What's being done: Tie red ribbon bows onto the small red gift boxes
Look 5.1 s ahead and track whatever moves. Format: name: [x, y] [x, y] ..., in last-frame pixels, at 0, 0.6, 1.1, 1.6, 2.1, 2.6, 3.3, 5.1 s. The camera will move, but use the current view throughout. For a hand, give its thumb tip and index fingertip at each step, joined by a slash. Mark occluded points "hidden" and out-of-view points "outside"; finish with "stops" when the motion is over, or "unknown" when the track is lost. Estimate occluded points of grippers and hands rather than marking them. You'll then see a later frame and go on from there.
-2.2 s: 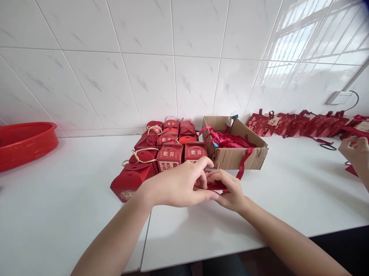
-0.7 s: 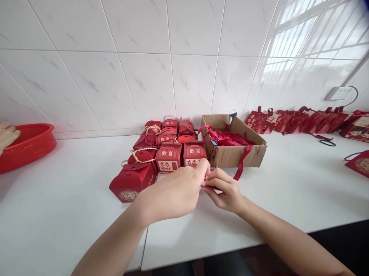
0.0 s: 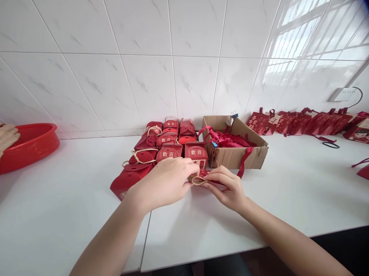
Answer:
red patterned gift pouch with tan loop: [206, 181] [209, 181] [266, 198] [331, 204] [272, 139] [253, 124] stops
left hand: [188, 179]/[191, 185] [197, 178]/[197, 186] [208, 176]/[210, 150] [239, 214]/[251, 195] [233, 212]/[245, 192] [233, 212]/[244, 192] [216, 200]/[222, 189] [211, 188]/[213, 171]
right hand: [207, 184]/[204, 181] [207, 185]/[207, 184] [270, 179]/[275, 179] [312, 206]/[345, 200] [268, 147]/[282, 146] unknown

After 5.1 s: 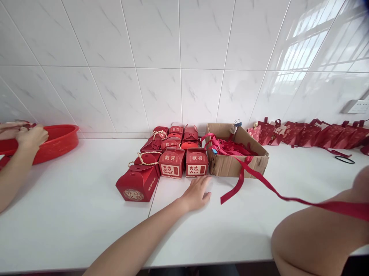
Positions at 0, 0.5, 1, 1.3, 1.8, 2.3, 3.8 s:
small red gift box with petal flaps: [138, 184] [138, 184] [151, 200] [189, 193] [191, 192] [193, 198] [196, 203]
red satin ribbon: hidden hidden [281, 211] [250, 240] [243, 240] [240, 240] [236, 240]
left hand: [210, 194]/[213, 178] [173, 183]/[165, 168] [146, 200]/[119, 181] [188, 203]/[168, 166] [186, 169]/[187, 174] [186, 177]/[192, 178] [179, 165]/[180, 168]

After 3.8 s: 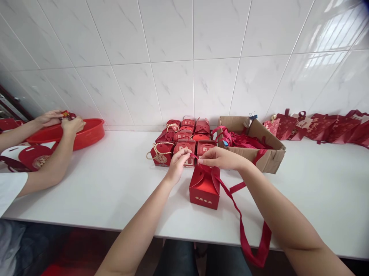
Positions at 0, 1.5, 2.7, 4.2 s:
small red gift box with petal flaps: [205, 188] [208, 189] [208, 188] [197, 182]
red satin ribbon: [241, 222] [231, 221] [231, 222] [179, 159]
left hand: [190, 154]/[191, 157] [194, 165]/[195, 157] [196, 165]/[194, 170] [135, 126]/[132, 115]
right hand: [198, 163]/[210, 168] [203, 166]/[215, 167] [203, 166]/[213, 168] [214, 177]/[219, 176]

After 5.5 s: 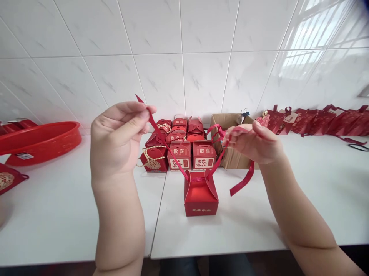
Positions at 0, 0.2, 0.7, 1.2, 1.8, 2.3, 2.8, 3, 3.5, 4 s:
red satin ribbon: [199, 178] [198, 179] [202, 181] [199, 181] [199, 183] [199, 183] [198, 182] [198, 182] [199, 183] [202, 170]
left hand: [154, 115]/[144, 109] [165, 113]/[161, 105] [180, 120]/[171, 116] [177, 121]/[171, 118] [186, 127]/[179, 116] [174, 113]/[160, 105] [170, 111]/[160, 111] [168, 111]/[158, 109] [184, 117]/[173, 114] [217, 141]/[211, 127]
right hand: [253, 122]/[235, 137] [246, 130]/[227, 122] [245, 136]/[235, 119] [245, 136]/[235, 119] [248, 134]/[239, 118] [243, 136]/[234, 119] [242, 136]/[234, 123] [243, 135]/[236, 123] [231, 137]/[229, 128] [218, 144]/[212, 144]

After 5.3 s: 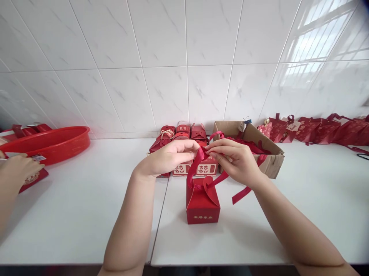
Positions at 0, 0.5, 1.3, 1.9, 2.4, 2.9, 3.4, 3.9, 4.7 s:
red satin ribbon: [198, 165] [199, 166] [202, 180] [201, 189] [201, 188] [205, 192] [212, 183] [211, 187] [204, 188]
left hand: [199, 155]/[201, 161] [197, 157]/[197, 157] [148, 174]/[151, 172] [139, 198]/[141, 198] [153, 188]/[154, 179] [199, 196]/[196, 190] [214, 187]/[209, 186] [208, 176]/[210, 181] [187, 180]/[192, 185]
right hand: [213, 154]/[204, 155] [209, 155]/[202, 157] [255, 176]/[247, 177] [271, 189]/[271, 192] [258, 184]/[253, 176] [219, 195]/[221, 197] [223, 185]/[218, 179] [213, 188]/[207, 189] [207, 186]/[205, 189]

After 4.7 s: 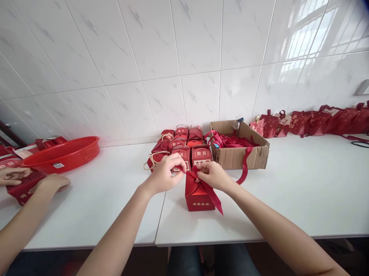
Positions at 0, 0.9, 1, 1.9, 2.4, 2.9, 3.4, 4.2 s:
left hand: [181, 172]/[185, 175] [193, 173]/[189, 178] [192, 174]/[188, 180] [193, 176]/[190, 171] [193, 175]/[192, 169] [193, 180]/[190, 181] [194, 177]/[191, 179] [191, 177]/[191, 178]
right hand: [199, 177]/[198, 179] [194, 175]/[199, 172] [193, 176]/[201, 170] [198, 178]/[194, 176] [198, 176]/[196, 174] stops

